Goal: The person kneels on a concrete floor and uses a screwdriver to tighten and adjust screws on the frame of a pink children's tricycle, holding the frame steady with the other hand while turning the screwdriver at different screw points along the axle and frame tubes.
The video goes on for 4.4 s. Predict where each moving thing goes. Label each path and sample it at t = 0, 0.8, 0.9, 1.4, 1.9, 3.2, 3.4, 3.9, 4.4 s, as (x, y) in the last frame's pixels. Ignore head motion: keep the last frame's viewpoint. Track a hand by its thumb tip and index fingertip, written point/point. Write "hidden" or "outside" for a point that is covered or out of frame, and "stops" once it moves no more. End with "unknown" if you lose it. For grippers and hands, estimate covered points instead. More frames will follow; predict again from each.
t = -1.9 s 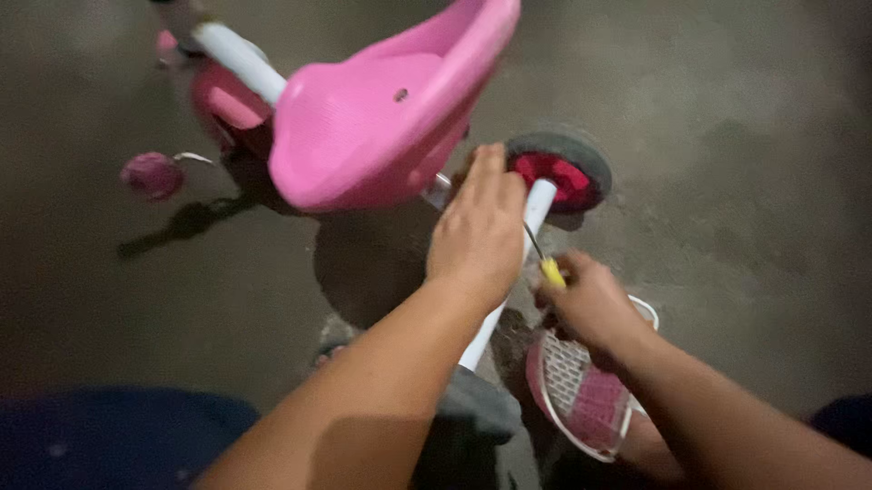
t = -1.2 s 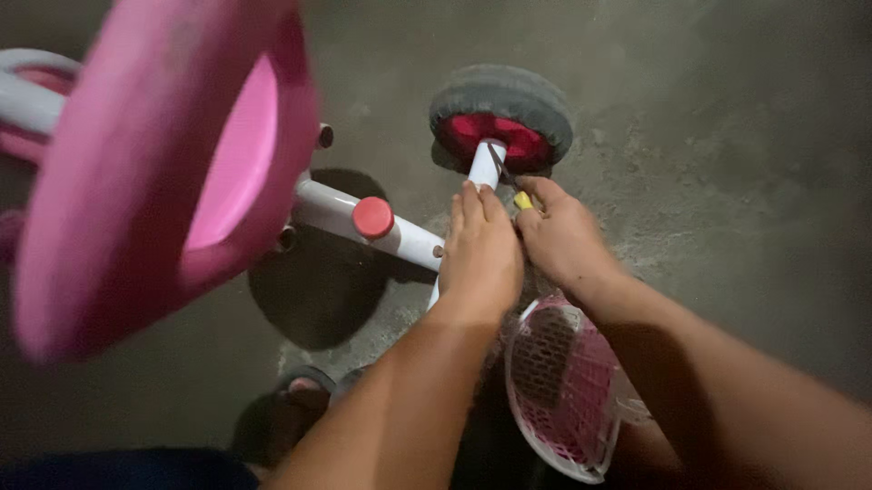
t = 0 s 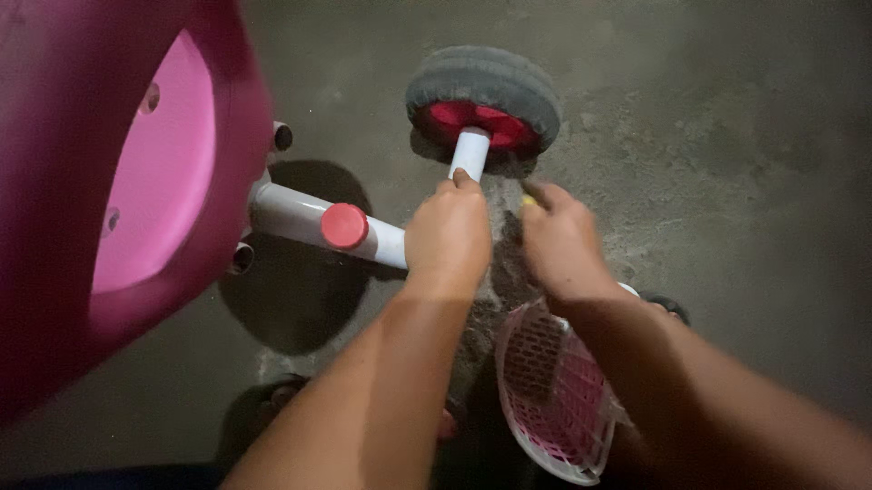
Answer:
pink children's tricycle: (259, 204) (259, 206) (257, 205) (253, 203) (231, 193) (220, 176) (210, 173) (165, 197) (248, 213)
yellow-handled screwdriver: (527, 200) (509, 190) (511, 192) (508, 194) (510, 188) (510, 181) (503, 183) (491, 203) (512, 200)
left hand: (465, 204)/(455, 173) (465, 203)/(455, 178) (465, 203)/(455, 178) (461, 202)/(453, 178) (446, 187)/(437, 193) (430, 208)/(428, 182) (423, 205)/(419, 174) (396, 201)/(376, 169) (464, 216)/(425, 181)
right hand: (531, 210)/(529, 190) (510, 203)/(508, 167) (513, 203)/(513, 167) (514, 207)/(510, 170) (517, 199)/(508, 166) (519, 195)/(506, 163) (511, 193)/(495, 160) (503, 214)/(488, 180) (520, 212)/(510, 176)

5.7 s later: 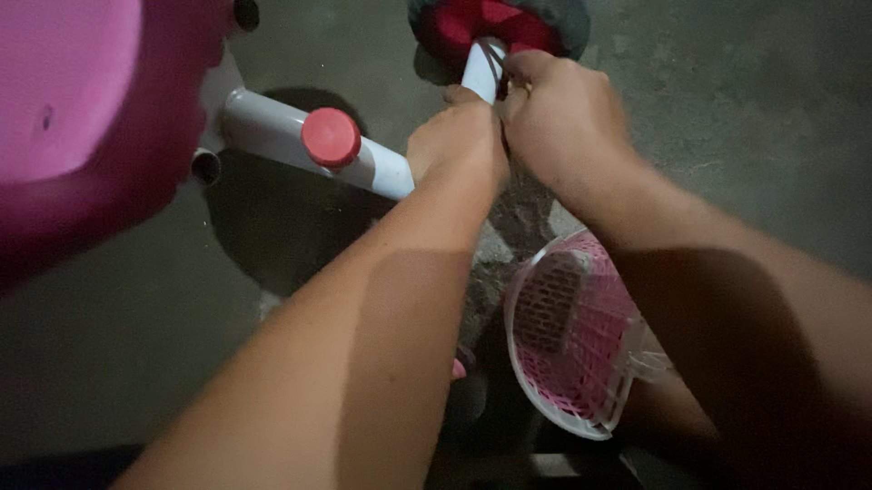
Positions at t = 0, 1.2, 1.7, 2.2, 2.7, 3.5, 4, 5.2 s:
pink children's tricycle: (238, 117) (100, 62) (224, 125) (115, 80) (168, 103) (173, 115) (176, 115) (179, 108)
yellow-handled screwdriver: (520, 84) (548, 137) (540, 127) (544, 120) (491, 90) (490, 71) (502, 70) (500, 62)
left hand: (478, 146)/(436, 85) (387, 121)/(373, 92) (467, 136)/(455, 128) (395, 129)/(373, 107) (423, 122)/(413, 111) (426, 142)/(417, 117) (425, 137)/(417, 115) (426, 144)/(415, 113)
right hand: (515, 90)/(512, 62) (548, 140)/(540, 118) (540, 136)/(531, 113) (539, 129)/(527, 100) (498, 107)/(487, 62) (492, 82)/(478, 55) (507, 83)/(493, 43) (511, 80)/(496, 39)

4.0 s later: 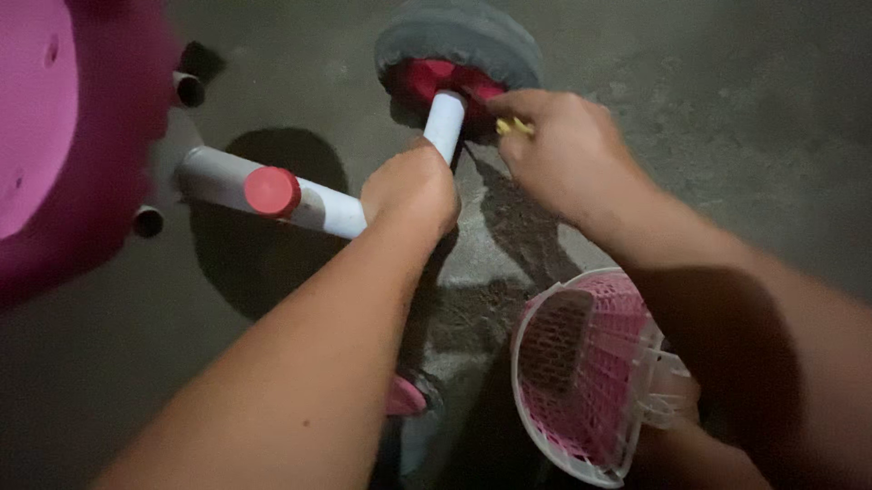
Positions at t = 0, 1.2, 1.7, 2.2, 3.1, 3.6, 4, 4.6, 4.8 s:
yellow-handled screwdriver: (507, 125) (504, 116) (498, 124) (505, 126) (506, 127) (493, 138) (499, 126) (482, 112) (480, 100)
right hand: (511, 138)/(497, 100) (515, 133)/(500, 94) (504, 141)/(479, 99) (506, 134)/(485, 101) (509, 144)/(486, 105) (501, 149)/(475, 114) (516, 143)/(490, 113) (494, 124)/(467, 105) (510, 118)/(496, 91)

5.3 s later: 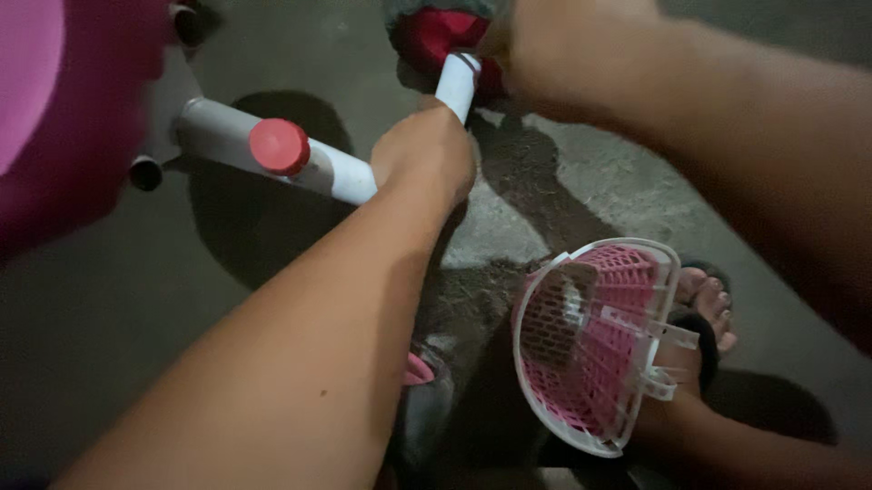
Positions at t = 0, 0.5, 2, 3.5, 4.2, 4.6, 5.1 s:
pink children's tricycle: (193, 124) (197, 122) (202, 124) (205, 147) (172, 147) (184, 131) (185, 127)
yellow-handled screwdriver: (496, 56) (524, 84) (519, 84) (493, 60) (527, 82) (526, 93) (529, 75)
left hand: (448, 142)/(428, 116) (447, 153)/(435, 122) (448, 149)/(438, 124) (452, 144)/(429, 126) (435, 158)/(422, 134) (442, 160)/(428, 125) (446, 156)/(431, 124)
right hand: (515, 66)/(492, 53) (541, 102)/(512, 57) (513, 69)/(519, 96) (492, 52)/(503, 83) (535, 104)/(551, 103) (523, 115)/(532, 92) (534, 103)/(549, 90)

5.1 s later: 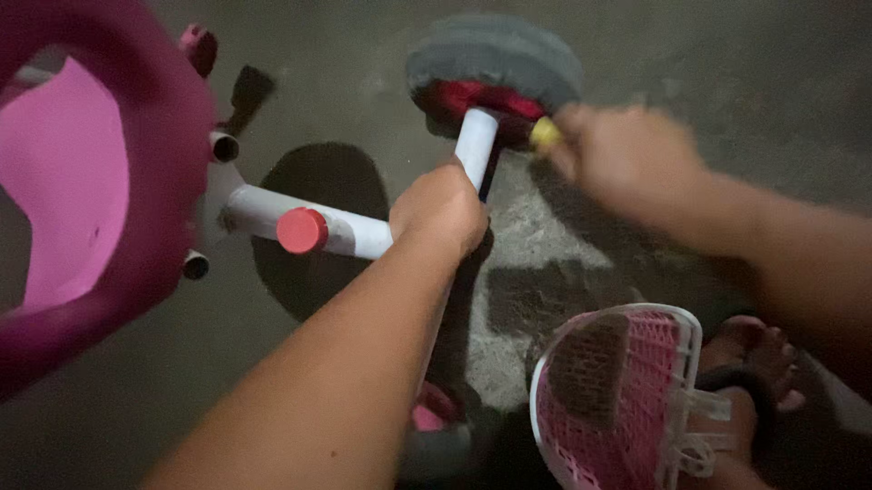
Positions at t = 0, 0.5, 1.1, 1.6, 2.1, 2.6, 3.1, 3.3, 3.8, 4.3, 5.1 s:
pink children's tricycle: (240, 208) (240, 212) (241, 212) (241, 215) (242, 214) (181, 182) (216, 201) (225, 212) (225, 199) (232, 197) (236, 200)
yellow-handled screwdriver: (544, 132) (555, 131) (548, 149) (516, 140) (537, 135) (546, 160) (539, 162) (548, 156) (556, 152) (531, 157) (542, 143)
left hand: (468, 210)/(453, 179) (468, 215)/(453, 181) (465, 212)/(453, 181) (465, 217)/(453, 186) (460, 216)/(447, 181) (433, 200)/(415, 182) (461, 211)/(436, 181) (475, 217)/(442, 192) (464, 213)/(444, 185) (459, 212)/(450, 186) (470, 214)/(451, 189)
right hand: (549, 159)/(565, 142) (554, 152)/(577, 134) (547, 169)/(571, 151) (520, 156)/(551, 153) (534, 153)/(553, 144) (544, 173)/(558, 161) (531, 178)/(548, 163) (545, 174)/(569, 168) (550, 167)/(569, 156) (529, 178)/(551, 150) (534, 165)/(556, 151)

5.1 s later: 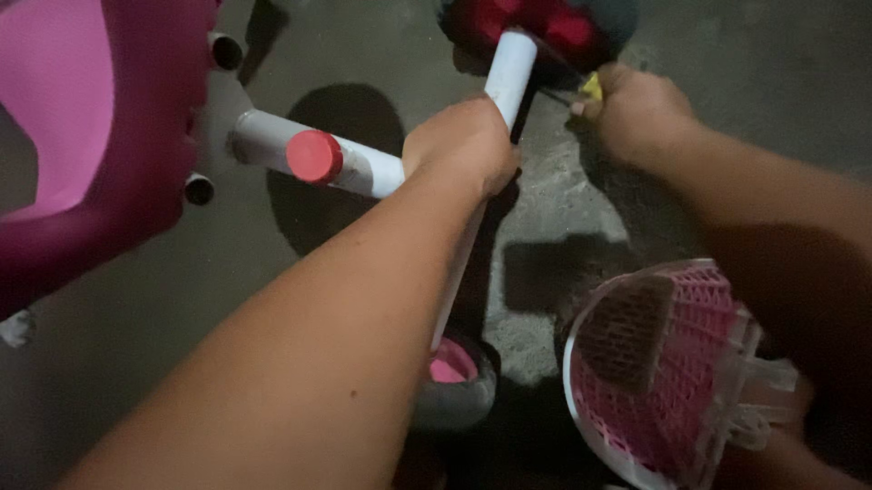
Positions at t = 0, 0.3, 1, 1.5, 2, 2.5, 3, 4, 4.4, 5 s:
pink children's tricycle: (248, 136) (255, 144) (228, 138) (247, 164) (272, 175) (270, 180) (268, 185) (294, 177) (292, 166) (304, 168)
yellow-handled screwdriver: (589, 87) (570, 103) (601, 140) (601, 145) (587, 136) (593, 131) (591, 134) (598, 129) (581, 69) (608, 78)
left hand: (506, 162)/(484, 135) (512, 161)/(486, 132) (492, 41)/(505, 82) (520, 46)/(520, 79) (500, 73)/(487, 103) (505, 64)/(512, 70) (508, 51)/(506, 52) (531, 154)/(502, 89) (525, 142)/(515, 128) (531, 144)/(520, 131)
right hand: (578, 111)/(603, 98) (563, 120)/(586, 104) (586, 159)/(591, 160) (579, 157)/(592, 155) (574, 144)/(593, 148) (576, 140)/(600, 148) (579, 142)/(603, 149) (599, 135)/(630, 142) (607, 92)/(624, 107) (623, 95)/(643, 96)

